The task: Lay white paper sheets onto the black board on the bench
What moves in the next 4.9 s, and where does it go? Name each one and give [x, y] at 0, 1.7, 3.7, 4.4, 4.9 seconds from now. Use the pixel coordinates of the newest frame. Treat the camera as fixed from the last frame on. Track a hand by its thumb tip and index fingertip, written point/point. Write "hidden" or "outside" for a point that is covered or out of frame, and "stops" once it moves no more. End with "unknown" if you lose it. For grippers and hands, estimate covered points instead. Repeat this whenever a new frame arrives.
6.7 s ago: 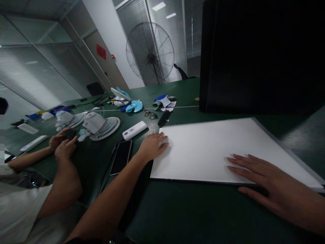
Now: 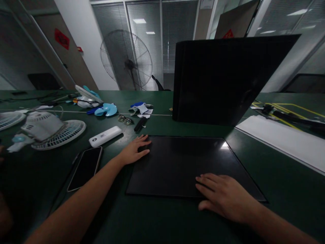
translucent white sheet: [287, 139] [227, 148] [195, 162] stops
right hand: [201, 198]/[195, 183] [220, 165]/[206, 163] [211, 178]/[193, 176] unknown

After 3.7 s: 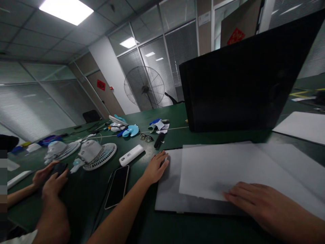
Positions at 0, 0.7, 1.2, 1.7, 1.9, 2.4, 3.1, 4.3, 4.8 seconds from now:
opaque white paper sheet: hidden hidden hidden [264, 170] [251, 177] [227, 179] [232, 179] [219, 181] [219, 181]
translucent white sheet: [249, 175] hidden hidden [309, 130] [309, 130] [309, 130] [309, 130] [309, 130] [267, 160]

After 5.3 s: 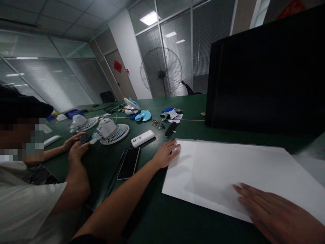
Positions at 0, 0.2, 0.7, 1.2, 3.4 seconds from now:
translucent white sheet: [259, 183] [250, 181] [242, 180] [239, 174] [238, 176]
left hand: [179, 151]/[180, 145] [182, 157]/[180, 144] [173, 151]/[179, 144] [175, 150]/[179, 145] [180, 155]/[180, 144]
right hand: [255, 218]/[237, 200] [242, 226]/[225, 197] [242, 222]/[229, 191] [250, 217]/[233, 194] [283, 194]/[277, 174]

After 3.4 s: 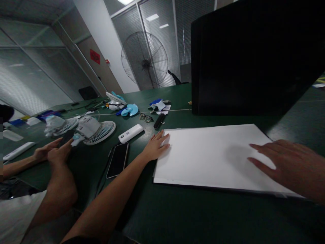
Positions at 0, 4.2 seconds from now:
left hand: [169, 145]/[168, 135] [164, 139]/[166, 130]
right hand: [256, 166]/[252, 150] outside/[271, 218]

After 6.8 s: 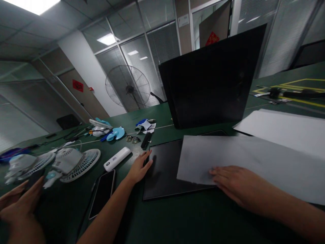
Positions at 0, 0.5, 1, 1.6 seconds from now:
translucent white sheet: [254, 163] [212, 166] [200, 162] [200, 162]
opaque white paper sheet: hidden hidden [282, 127] [249, 154]
left hand: [152, 160]/[152, 151] [157, 165]/[154, 151] [154, 161]/[155, 155] [156, 163]/[156, 156]
right hand: [222, 186]/[210, 179] [221, 181]/[208, 169] [268, 140]/[274, 143] [226, 179]/[216, 177]

